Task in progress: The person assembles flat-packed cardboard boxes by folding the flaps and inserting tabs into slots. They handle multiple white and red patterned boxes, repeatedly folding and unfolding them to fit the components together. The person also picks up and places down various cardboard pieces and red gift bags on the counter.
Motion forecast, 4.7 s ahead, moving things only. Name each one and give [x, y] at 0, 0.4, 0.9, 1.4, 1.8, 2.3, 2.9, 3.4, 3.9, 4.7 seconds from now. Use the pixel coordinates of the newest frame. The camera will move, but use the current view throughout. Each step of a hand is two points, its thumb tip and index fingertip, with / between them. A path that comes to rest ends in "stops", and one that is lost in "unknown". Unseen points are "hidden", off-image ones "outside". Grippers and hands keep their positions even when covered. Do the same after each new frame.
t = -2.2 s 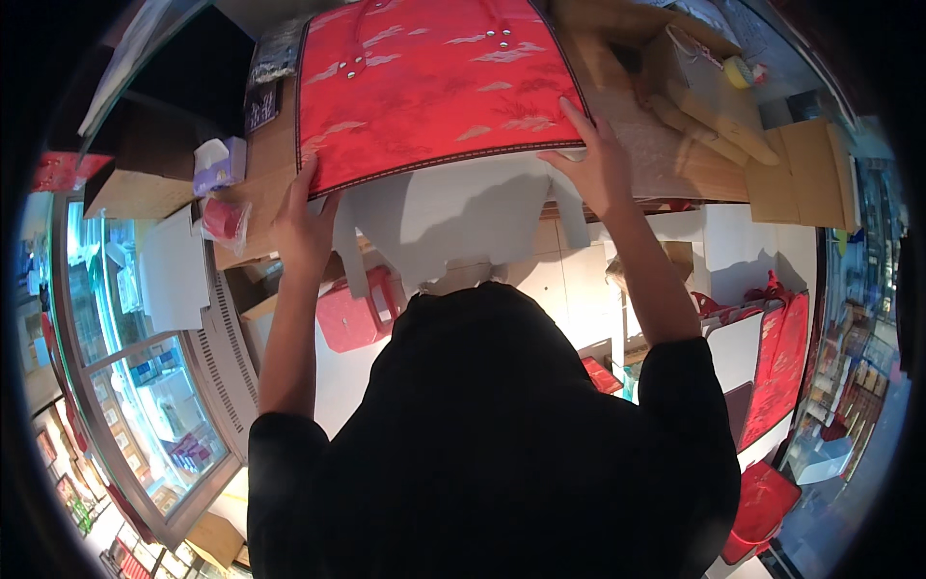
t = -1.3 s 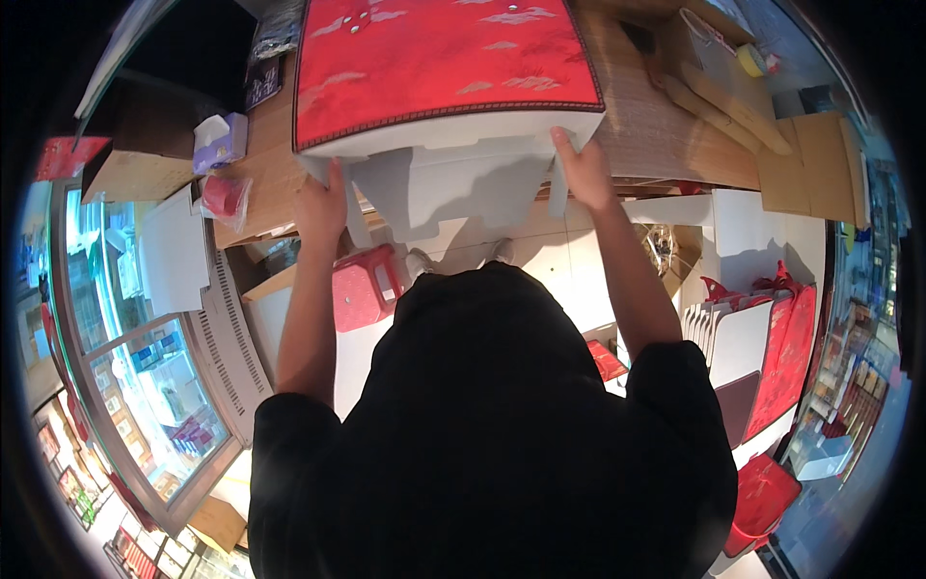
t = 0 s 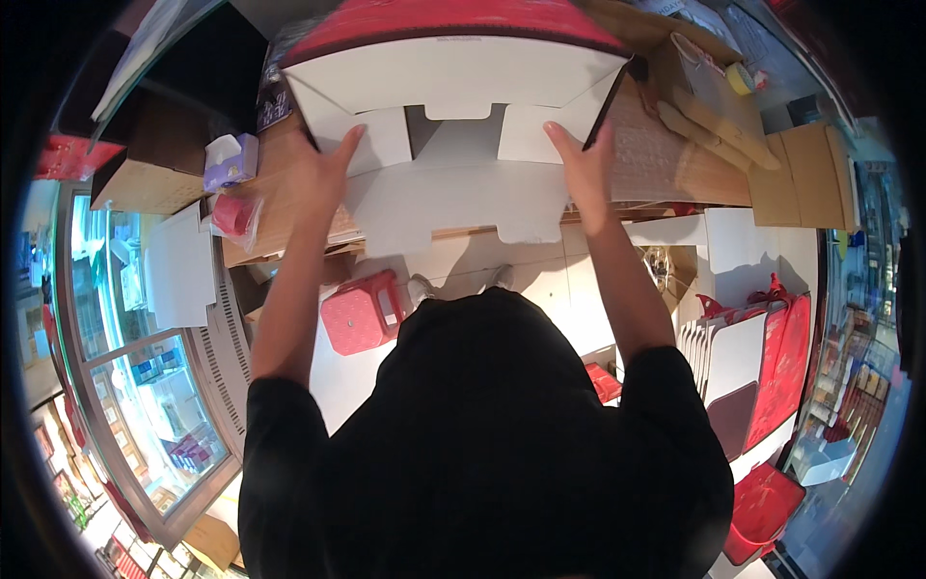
red patterned gift box: [456, 101] [438, 111] [442, 66] [458, 30] [451, 61] [455, 72] [464, 94] [460, 106] [459, 108] [459, 115]
left hand: [362, 129]/[313, 126] [319, 125]/[278, 134] [306, 104]/[275, 96] [355, 137]/[309, 101] [353, 128]/[294, 123] [372, 142]/[319, 143] [396, 147]/[344, 154] [400, 157]/[344, 168] [400, 148]/[346, 174] [386, 186]/[352, 161]
right hand: [551, 126]/[589, 110] [575, 179]/[576, 115] [569, 136]/[592, 86] [581, 115]/[600, 97] [550, 111]/[601, 102] [551, 117]/[609, 109] [532, 142]/[596, 135] [517, 145]/[572, 150] [514, 136]/[574, 154] [555, 168]/[564, 146]

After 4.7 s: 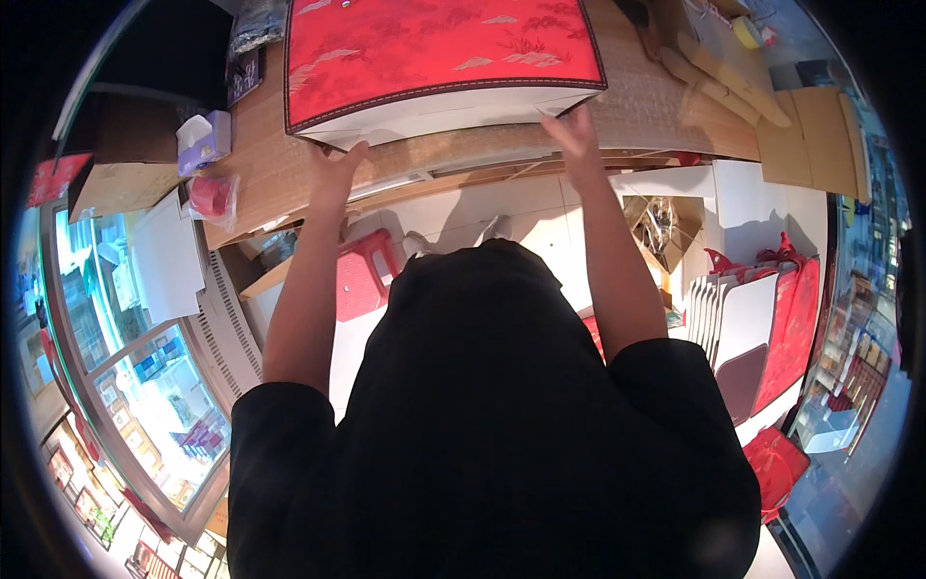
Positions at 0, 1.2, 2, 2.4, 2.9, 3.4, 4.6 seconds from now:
red patterned gift box: [441, 61] [445, 37] outside [384, 77] [359, 123] [333, 96] outside
left hand: [366, 143]/[328, 121] [359, 204]/[335, 182] [234, 189]/[213, 154] [426, 289]/[415, 254] [248, 181]/[214, 139] [236, 163]/[217, 140] [201, 296]/[209, 303]
right hand: [552, 112]/[561, 90] [590, 117]/[619, 78] [738, 88]/[738, 34] unknown

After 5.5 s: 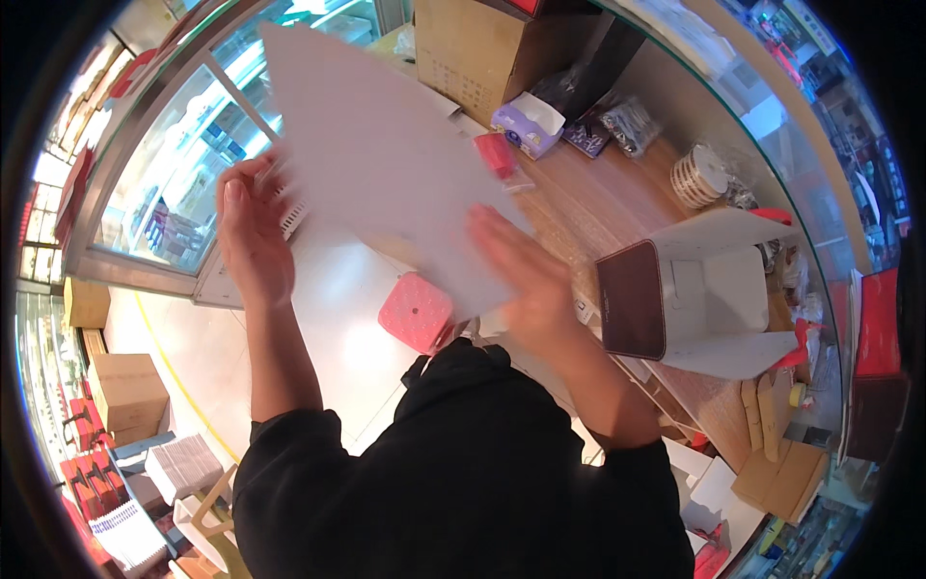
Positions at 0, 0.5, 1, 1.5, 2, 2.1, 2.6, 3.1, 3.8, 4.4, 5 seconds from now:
red patterned gift box: [697, 294] [697, 294] [697, 294] [697, 294] [697, 294] [697, 294] [697, 294] [697, 294] [697, 294] [697, 294] [722, 324]
white and brown cardboard insert: [391, 166] [554, 379] [637, 402] [589, 341] [722, 456] [713, 446] [707, 432] [702, 450] [585, 440] [420, 255] outside
left hand: [241, 186]/[257, 154] [277, 293]/[294, 246] [351, 296]/[380, 256] [411, 318]/[388, 268] unknown
right hand: [501, 276]/[484, 224] [659, 413]/[659, 376] [695, 445]/[685, 400] [690, 453]/[726, 421] [733, 432]/[746, 391] [741, 426]/[748, 389] [673, 434]/[683, 416] [666, 503]/[701, 408] [514, 439]/[572, 456] [716, 448]/[789, 357] [753, 578]/[783, 574]

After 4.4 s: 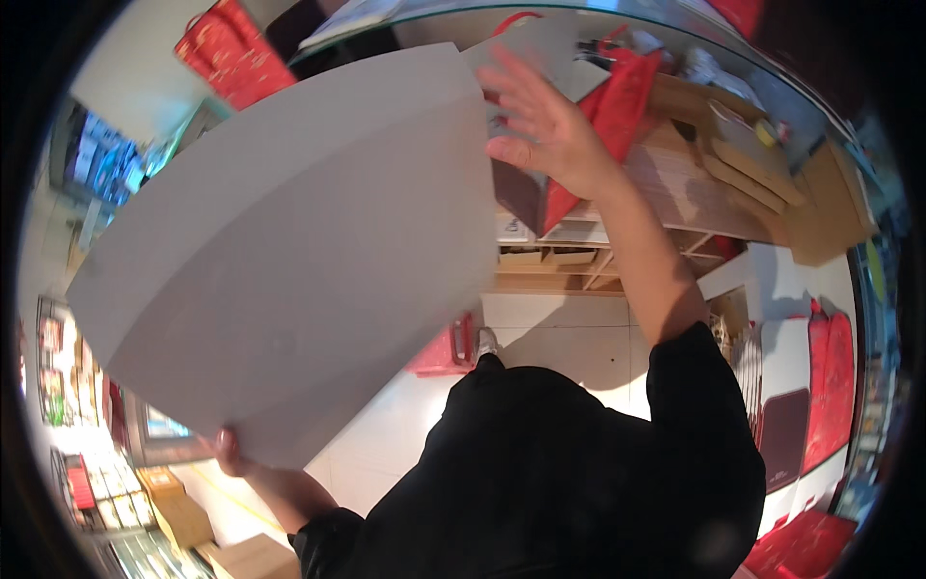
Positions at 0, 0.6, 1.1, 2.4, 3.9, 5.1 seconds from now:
red patterned gift box: [579, 116] [579, 101] [579, 94] [609, 104] [609, 104] [616, 149]
white and brown cardboard insert: [297, 253] [683, 141] [876, 226] [628, 29] [571, 125] [609, 126]
left hand: [212, 441]/[206, 401] [492, 104]/[483, 52] [498, 150]/[509, 128] [460, 9]/outside [509, 82]/[503, 64] [554, 35]/[547, 33]
right hand: [492, 156]/[496, 60] [842, 259]/[877, 229] unknown

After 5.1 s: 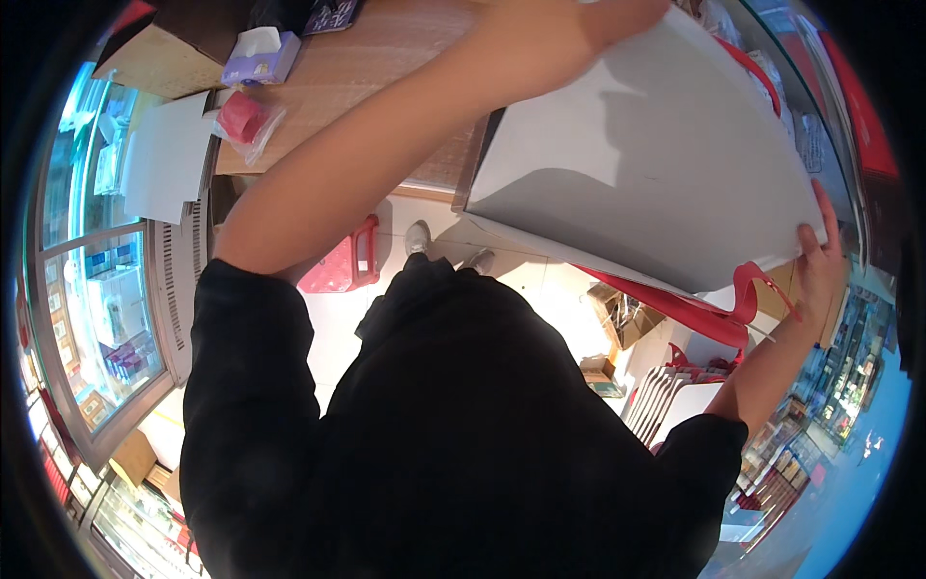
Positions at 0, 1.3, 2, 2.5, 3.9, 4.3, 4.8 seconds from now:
red patterned gift box: [637, 282] [585, 293] [585, 293] [569, 288] [593, 226] [611, 223] [572, 161]
white and brown cardboard insert: [637, 159] [607, 209] [601, 198] [585, 199] [568, 209] [600, 212] [579, 156]
left hand: [661, 6]/outside [503, 175]/[540, 97] [505, 201]/[553, 132] [473, 159]/[492, 104] [461, 199]/[489, 133] [472, 193]/[516, 152] [400, 150]/[428, 91]
right hand: [802, 223]/[813, 186] [665, 269]/[687, 204] [649, 288]/[668, 199] [651, 307]/[675, 217] [550, 238]/[504, 192] [656, 322]/[677, 244] [644, 231]/[661, 153]

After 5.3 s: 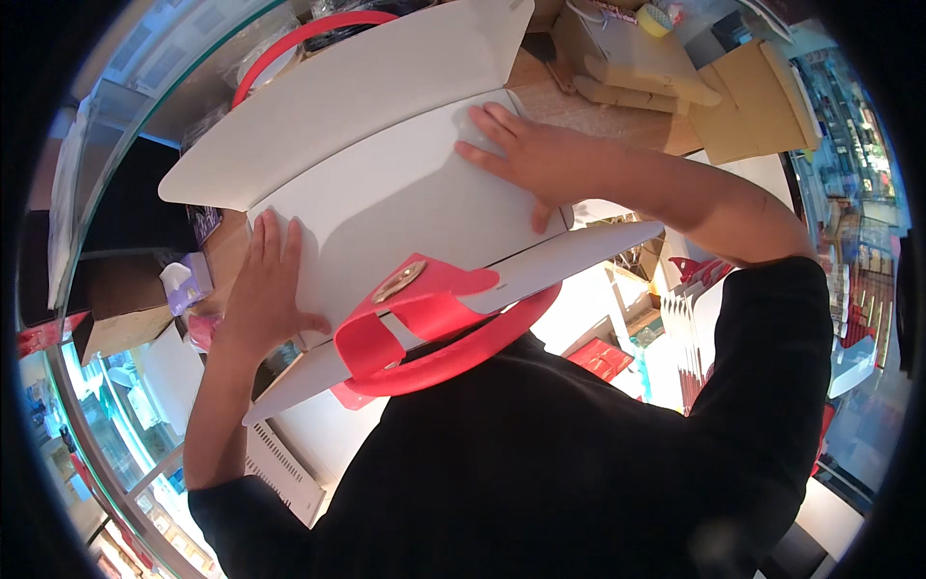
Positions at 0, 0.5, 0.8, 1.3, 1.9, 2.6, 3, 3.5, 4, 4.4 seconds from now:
red patterned gift box: [412, 210] [407, 206] [405, 205] [408, 209] [420, 268] stops
white and brown cardboard insert: [405, 203] [411, 202] [406, 203] [411, 207] [401, 217] [404, 216] [406, 218] [409, 218] stops
left hand: [315, 316]/[290, 220] [300, 174]/[272, 165] [291, 166]/[280, 177] [300, 178]/[287, 178] [354, 299]/[330, 210] [366, 299]/[343, 209] [374, 296]/[351, 211] [385, 292]/[359, 211] [388, 292]/[362, 213] [369, 282]/[344, 206]
right hand: [545, 215]/[469, 145] [456, 138]/[464, 94] [440, 114]/[453, 90] [445, 106]/[455, 100] [514, 236]/[455, 164] [516, 219]/[441, 177] [511, 222]/[435, 181] [498, 214]/[435, 185] [482, 207]/[433, 185] [484, 209]/[439, 161]

